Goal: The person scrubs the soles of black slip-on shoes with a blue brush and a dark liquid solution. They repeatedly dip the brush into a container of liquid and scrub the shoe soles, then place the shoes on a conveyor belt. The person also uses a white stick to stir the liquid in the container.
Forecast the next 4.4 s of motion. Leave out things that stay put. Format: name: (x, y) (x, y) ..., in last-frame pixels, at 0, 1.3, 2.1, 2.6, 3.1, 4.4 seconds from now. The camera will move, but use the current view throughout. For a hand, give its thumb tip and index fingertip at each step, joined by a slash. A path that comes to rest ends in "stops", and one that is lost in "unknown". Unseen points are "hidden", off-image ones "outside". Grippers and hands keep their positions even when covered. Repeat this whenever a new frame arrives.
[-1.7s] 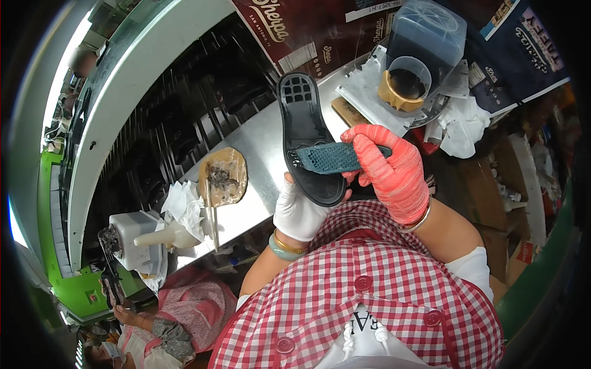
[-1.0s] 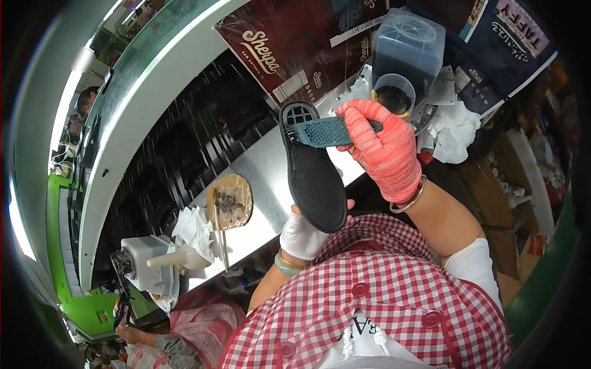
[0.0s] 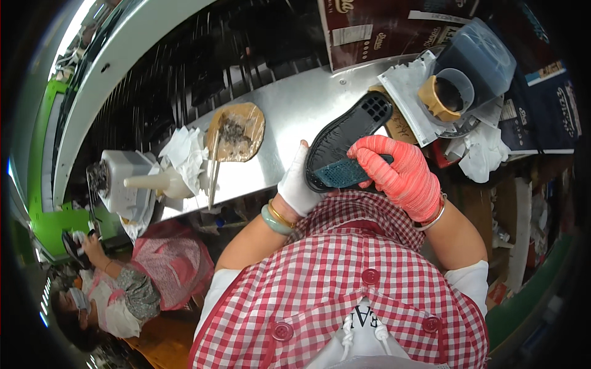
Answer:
blue scrub brush: (349, 171) (323, 145) (338, 124) (411, 84) (447, 85) (431, 105)
black shoe sole: (345, 140) (314, 148) (331, 117) (307, 101) outside outside
black shoe sole: hidden hidden hidden (78, 29) (78, 29) (102, 6)
left hand: (301, 140)/(339, 145) (284, 116)/(295, 147) (283, 105)/(319, 111) (256, 123)/(291, 108) outside (97, 47)/(97, 41)
right hand: (363, 155)/(353, 153) (327, 129)/(325, 130) (357, 115)/(350, 110) (445, 95)/(438, 81) (460, 123)/(467, 105) (436, 140)/(448, 125)

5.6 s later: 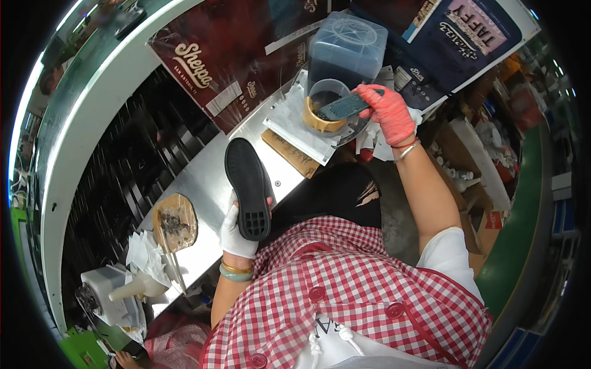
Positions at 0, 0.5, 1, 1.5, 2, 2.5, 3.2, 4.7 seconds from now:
blue scrub brush: (347, 106) (272, 179) (270, 199) (272, 216) (272, 223) (262, 231) (267, 229) (284, 173)
black shoe sole: (248, 188) (244, 192) (241, 187) (245, 188) (265, 200) (280, 229) (279, 229) (239, 180)
left hand: (230, 201)/(249, 188) (218, 206)/(249, 189) (211, 203)/(241, 179) (212, 200)/(245, 174) (224, 194)/(269, 181) (237, 190)/(288, 199) (237, 188)/(285, 211) (218, 198)/(249, 177)
right hand: (362, 87)/(356, 93) (282, 158)/(275, 160) (278, 181)/(272, 181) (279, 202)/(273, 198) (276, 212)/(267, 208) (253, 217)/(256, 217) (265, 215)/(265, 219) (298, 142)/(288, 148)

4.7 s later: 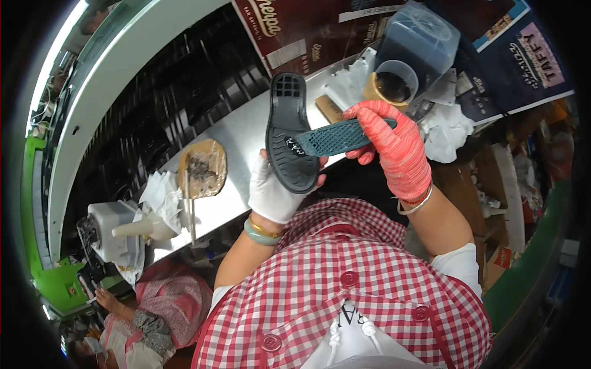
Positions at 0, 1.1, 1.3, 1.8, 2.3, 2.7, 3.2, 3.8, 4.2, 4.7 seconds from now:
blue scrub brush: (342, 137) (323, 101) (322, 135) (311, 177) (287, 188) (257, 183) (259, 167) (303, 160) (271, 171) (293, 179)
black shoe sole: (291, 134) (290, 149) (292, 148) (287, 144) (300, 165) (274, 179) (270, 167) (276, 167) (292, 178) (286, 171)
left hand: (260, 150)/(297, 137) (263, 180)/(305, 157) (264, 175)/(305, 154) (251, 163)/(292, 148) (254, 161)/(293, 159) (259, 169)/(275, 169) (250, 180)/(256, 150) (250, 179)/(264, 162) (264, 164)/(280, 168) (255, 158)/(275, 174)
right hand: (365, 110)/(351, 114) (343, 86)/(331, 87) (339, 113)/(328, 115) (323, 159)/(314, 160) (292, 170)/(287, 171) (254, 169)/(256, 170) (257, 153)/(260, 155) (305, 144)/(305, 146) (303, 188)/(291, 170) (317, 201)/(307, 185)

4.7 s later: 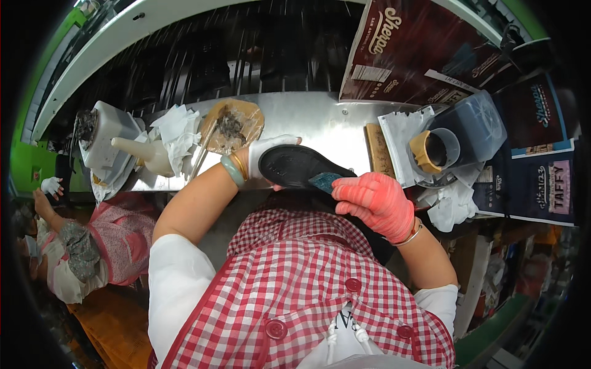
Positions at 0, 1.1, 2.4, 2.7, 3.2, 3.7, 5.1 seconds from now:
blue scrub brush: (332, 183) (419, 131) (461, 160) (449, 157) (452, 158) (411, 170) (349, 195)
black shoe sole: (307, 170) outside stops
black shoe sole: hidden outside (315, 149) (318, 153) (335, 153) (338, 154) (344, 157)
left hand: (294, 145)/(304, 169) outside (288, 169)/(284, 139) (286, 152)/(308, 157) (313, 152)/(332, 150) (307, 144)/(336, 154) (302, 138)/(345, 145)
right hand: (342, 211)/(342, 194) (403, 165)/(417, 163) (473, 162)/(468, 156) (461, 153)/(457, 151) (467, 152)/(461, 151) (441, 163)/(430, 160) (365, 187)/(359, 181)

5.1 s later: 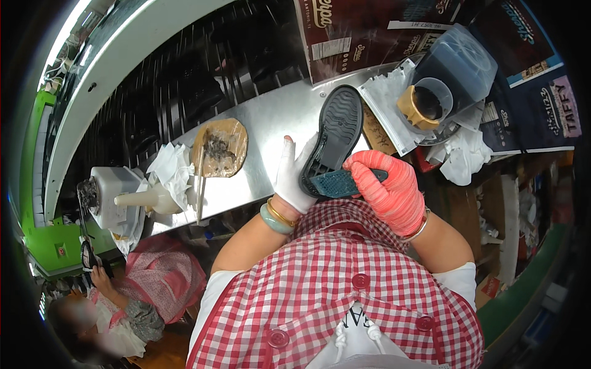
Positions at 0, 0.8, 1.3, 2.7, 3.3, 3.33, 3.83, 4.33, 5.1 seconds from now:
blue scrub brush: (342, 183) (320, 182) (354, 186) (384, 139) (362, 135) (363, 134) (375, 102) (358, 143) (312, 174)
black shoe sole: (332, 141) (331, 193) (337, 193) (328, 125) (335, 129) (335, 130) (340, 137) (337, 132) (318, 151)
left hand: (283, 137)/(330, 129) (313, 136)/(351, 165) (311, 143)/(343, 183) (289, 143)/(325, 134) (292, 155)/(330, 140) (292, 156)/(330, 141) (293, 166)/(331, 149) (294, 154)/(333, 143) (274, 151)/(314, 154)
right hand: (356, 170)/(349, 165) (314, 165)/(315, 165) (366, 173)/(360, 175) (414, 118)/(397, 117) (382, 129)/(372, 121) (384, 127)/(373, 119) (396, 95)/(383, 90) (380, 129)/(366, 127) (322, 158)/(316, 158)

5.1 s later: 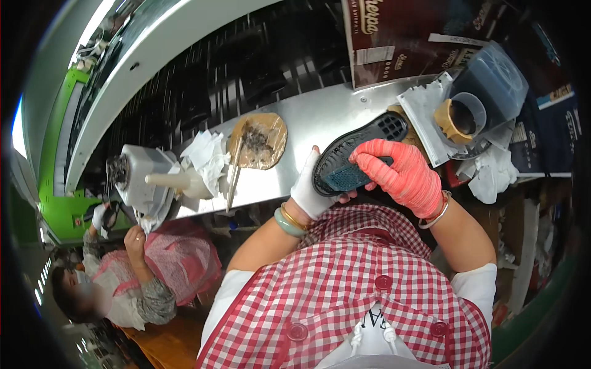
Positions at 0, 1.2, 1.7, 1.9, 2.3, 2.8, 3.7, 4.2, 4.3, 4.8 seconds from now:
blue scrub brush: (351, 174) (335, 153) (369, 155) (324, 160) (357, 159) (437, 109) (420, 120) (409, 116) (408, 119) (407, 125)
black shoe sole: (356, 153) (323, 162) (326, 162) (331, 167) (331, 162) outside outside stops
left hand: (313, 149)/(351, 157) (297, 129)/(311, 162) (301, 129)/(313, 164) (312, 133)/(325, 163) (299, 140)/(324, 162) (149, 20)/outside outside outside outside (114, 59)/(97, 66)
right hand: (362, 160)/(355, 160) (332, 138)/(334, 142) (380, 148)/(374, 147) (351, 181)/(342, 164) (384, 184)/(382, 165) (461, 134)/(456, 116) (419, 156)/(432, 143) (405, 165)/(417, 152) (403, 167)/(415, 155) (401, 154)/(435, 125)

